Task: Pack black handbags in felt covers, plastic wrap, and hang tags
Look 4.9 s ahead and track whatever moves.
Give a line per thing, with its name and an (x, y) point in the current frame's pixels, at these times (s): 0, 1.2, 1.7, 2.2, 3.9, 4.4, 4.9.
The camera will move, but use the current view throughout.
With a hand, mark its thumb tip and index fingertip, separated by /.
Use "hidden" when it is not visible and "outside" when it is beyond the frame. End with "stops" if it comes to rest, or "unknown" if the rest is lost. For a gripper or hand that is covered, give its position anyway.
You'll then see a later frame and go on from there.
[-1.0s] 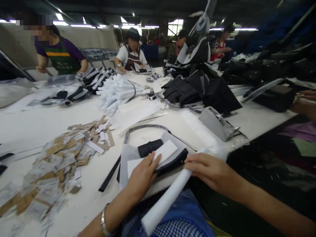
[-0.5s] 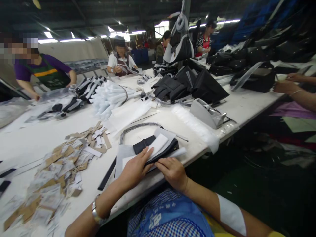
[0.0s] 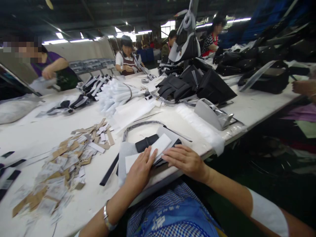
black handbag with grey felt cover: (147, 153) (148, 154) (145, 148) (144, 149) (139, 149) (146, 151) (149, 153)
white rectangular foam pad: (148, 153) (149, 153) (146, 152) (142, 151) (137, 149) (145, 151) (151, 154)
left hand: (151, 159)/(157, 146) (155, 156)/(166, 145) unknown
right hand: (173, 156)/(162, 151) (183, 145)/(181, 140) (180, 141)/(174, 141) (171, 132)/(171, 135) unknown

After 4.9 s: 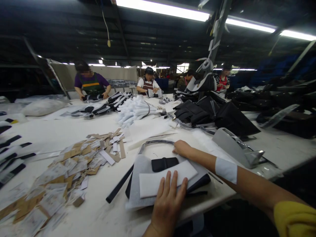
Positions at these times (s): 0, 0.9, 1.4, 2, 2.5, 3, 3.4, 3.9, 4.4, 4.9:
piece of clear tape: hidden (169, 139) hidden hidden hidden (170, 147) (169, 143) stops
right hand: (169, 142)/(170, 141) (167, 133)/(163, 128) (175, 133)/(169, 135) (157, 145)/(156, 146) (173, 140)/(168, 144) (170, 146)/(167, 142) (170, 137)/(166, 139) (169, 138)/(166, 138) (167, 137)/(167, 137) (170, 137)/(165, 135)

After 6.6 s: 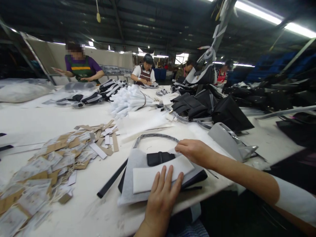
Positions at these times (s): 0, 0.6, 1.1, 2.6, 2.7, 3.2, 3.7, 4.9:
piece of clear tape: (174, 151) (182, 164) (187, 173) (184, 172) (184, 171) (185, 167) (186, 170) (187, 169)
left hand: (177, 181)/(183, 169) (175, 181)/(183, 168) (173, 180)/(182, 168) (184, 188)/(189, 176) (185, 189)/(190, 177) (182, 189)/(191, 177) (175, 186)/(190, 177) (178, 188)/(190, 178)
right hand: (180, 145)/(177, 147) (193, 158)/(187, 161) (203, 177)/(189, 172) (175, 155)/(174, 153) (175, 153)/(175, 153) (211, 182)/(207, 173) (203, 205)/(193, 201) (216, 212)/(206, 209)

